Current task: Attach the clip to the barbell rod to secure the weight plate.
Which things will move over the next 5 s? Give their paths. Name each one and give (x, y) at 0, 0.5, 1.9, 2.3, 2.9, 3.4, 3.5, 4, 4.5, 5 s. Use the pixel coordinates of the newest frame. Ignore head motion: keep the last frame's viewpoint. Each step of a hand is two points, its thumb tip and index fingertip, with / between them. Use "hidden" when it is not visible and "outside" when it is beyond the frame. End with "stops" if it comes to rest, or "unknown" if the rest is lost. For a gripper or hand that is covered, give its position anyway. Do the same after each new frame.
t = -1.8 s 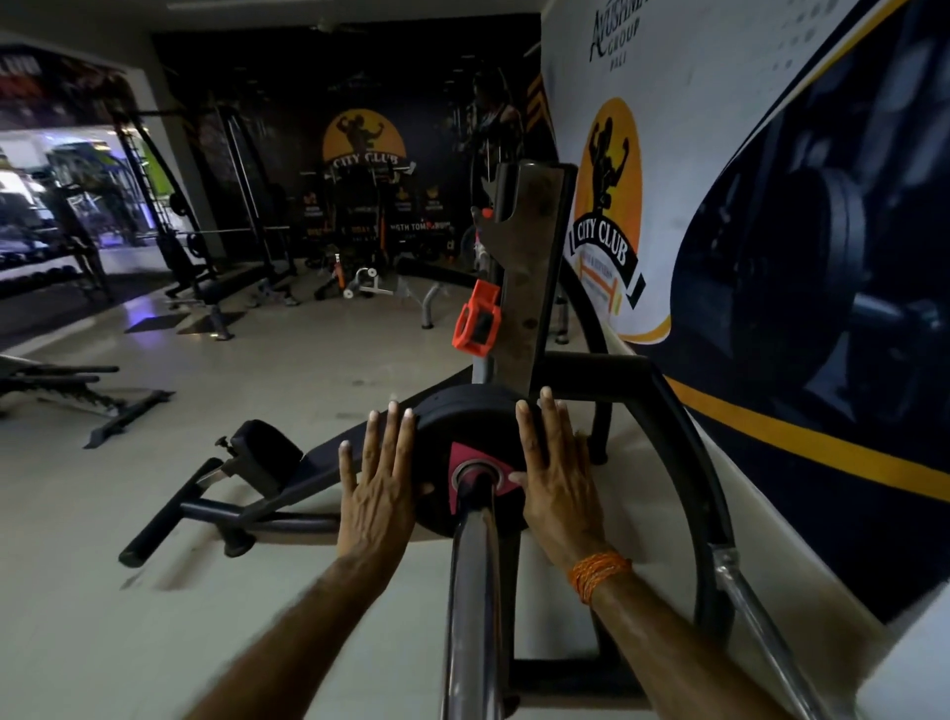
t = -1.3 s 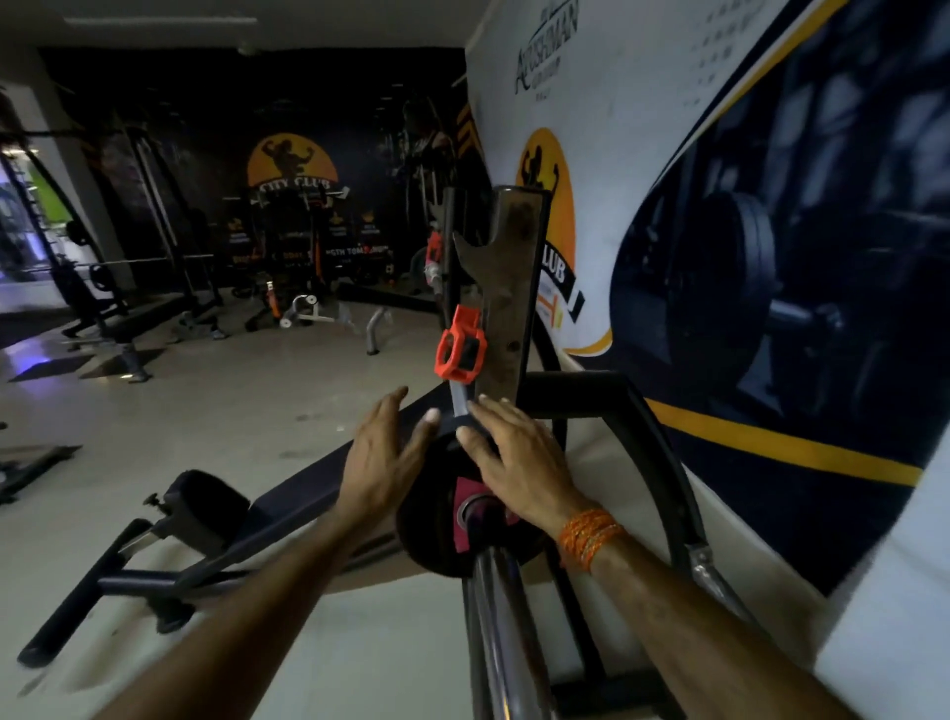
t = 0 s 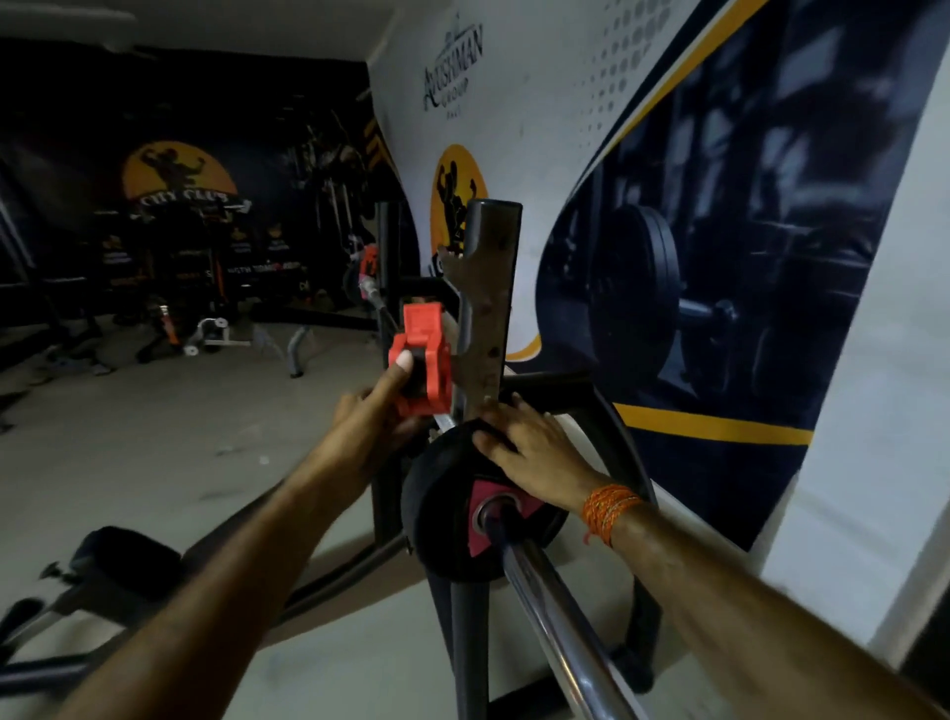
red barbell clip: (422, 361) (652, 654) (528, 552) (501, 510) (506, 506) (506, 511) stops
left hand: (418, 365)/(440, 388) (665, 707)/(613, 625) (525, 567)/(525, 582) (507, 524)/(491, 547) (502, 522)/(500, 549) (503, 521)/(497, 550) (506, 519)/(495, 548) (603, 629)/(540, 598) outside outside
right hand: (475, 433)/(471, 404) (704, 610)/(634, 600) (564, 564)/(558, 530) (520, 505)/(522, 514) (521, 471)/(526, 489) (531, 496)/(533, 511) (531, 497)/(535, 508) (632, 559)/(605, 539) outside outside

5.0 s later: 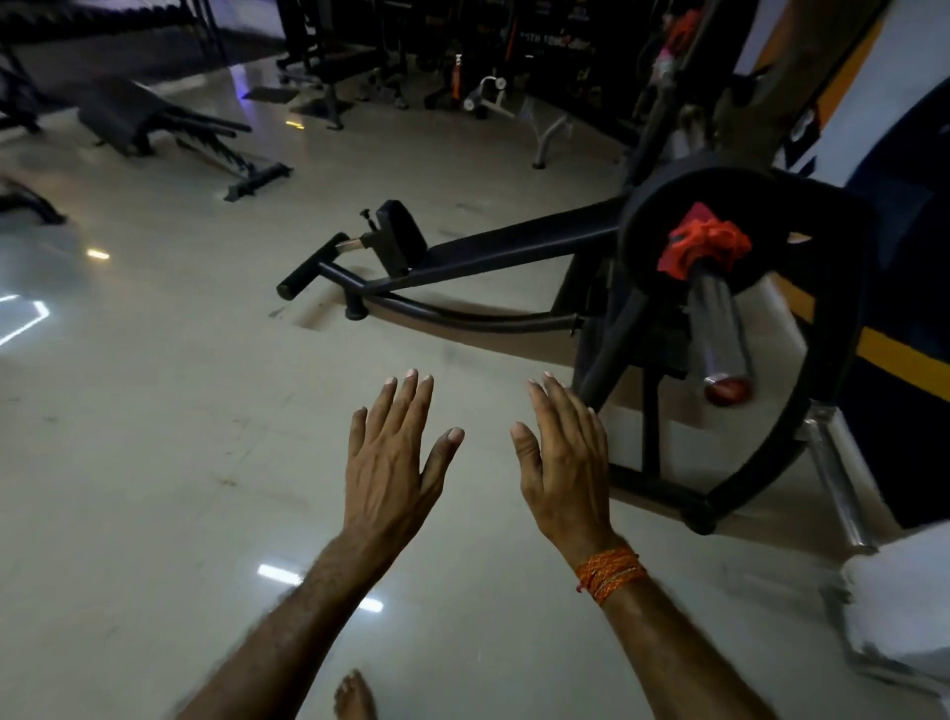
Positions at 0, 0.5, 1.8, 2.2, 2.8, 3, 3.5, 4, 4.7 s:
left hand: (457, 427)/(423, 376) (233, 304)/(212, 282) (172, 103)/(165, 99) (200, 69)/(195, 66) (288, 60)/(295, 58) (323, 57)/(330, 55) (406, 47)/(415, 48) (483, 46)/(496, 50) (582, 49)/(596, 52)
right hand: (520, 421)/(531, 383) (299, 301)/(313, 283) (218, 115)/(230, 116) (238, 86)/(248, 87) (308, 72)/(320, 74) (342, 71)/(353, 73) (419, 58)/(430, 61) (489, 57)/(499, 61) (583, 61)/(593, 65)

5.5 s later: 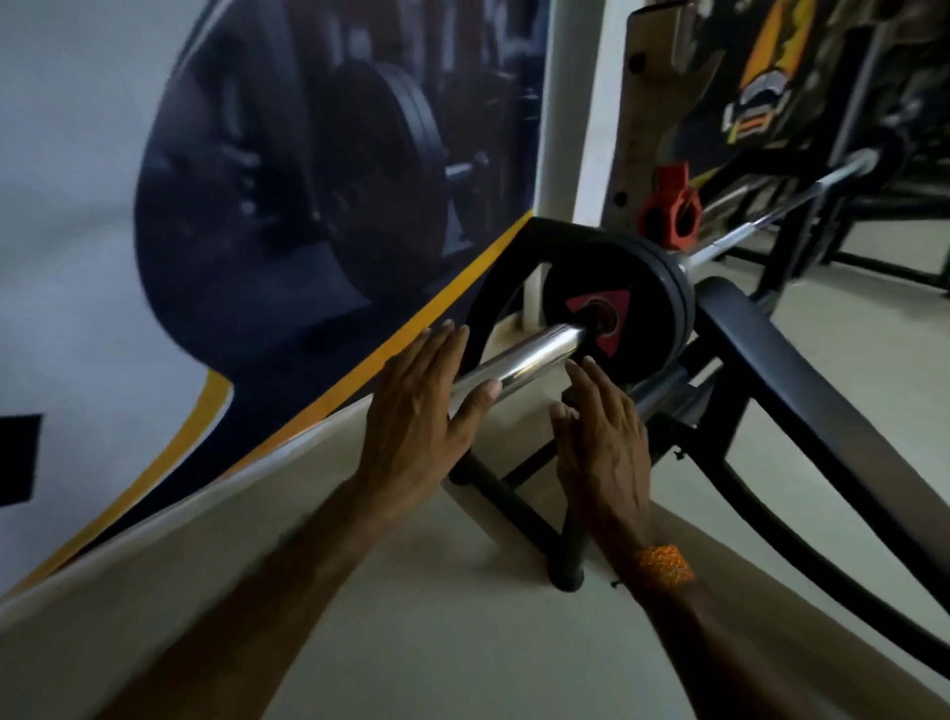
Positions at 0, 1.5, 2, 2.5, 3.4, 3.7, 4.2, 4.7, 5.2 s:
red barbell clip: (672, 212) (705, 180) (493, 304) (362, 420) (486, 365) (546, 328) (584, 303) (563, 298) (576, 298)
left hand: (494, 380)/(460, 325) (618, 223)/(623, 217) (453, 281)/(493, 301) (322, 381)/(374, 383) (464, 362)/(481, 355) (524, 318)/(531, 346) (568, 296)/(577, 318) (563, 296)/(578, 318) (571, 303)/(580, 319)
right hand: (557, 408)/(575, 366) (684, 182)/(712, 162) (513, 312)/(527, 285) (381, 448)/(401, 415) (491, 395)/(514, 365) (554, 350)/(551, 355) (603, 329)/(607, 342) (562, 267)/(587, 311) (608, 287)/(591, 308)

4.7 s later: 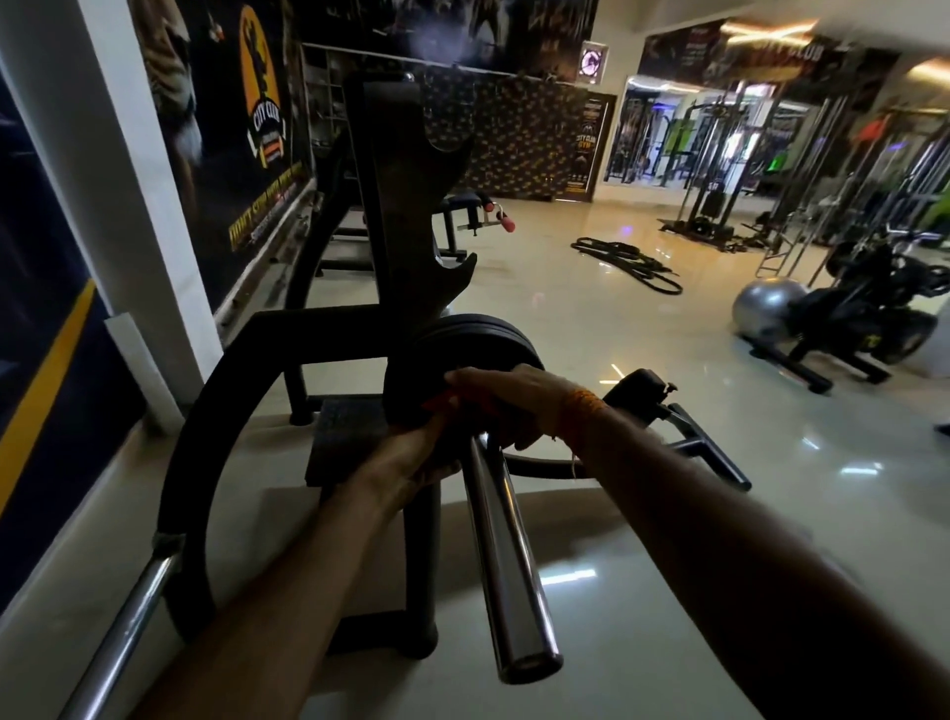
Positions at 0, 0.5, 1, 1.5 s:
red barbell clip: (457, 405) (473, 399) (476, 401) (483, 424)
left hand: (461, 404)/(462, 414) (468, 406)/(462, 414) (468, 403)/(460, 415) (447, 456)/(446, 484)
right hand: (451, 375)/(478, 404) (509, 375)/(496, 402) (512, 400)/(502, 421) (536, 429)/(515, 455)

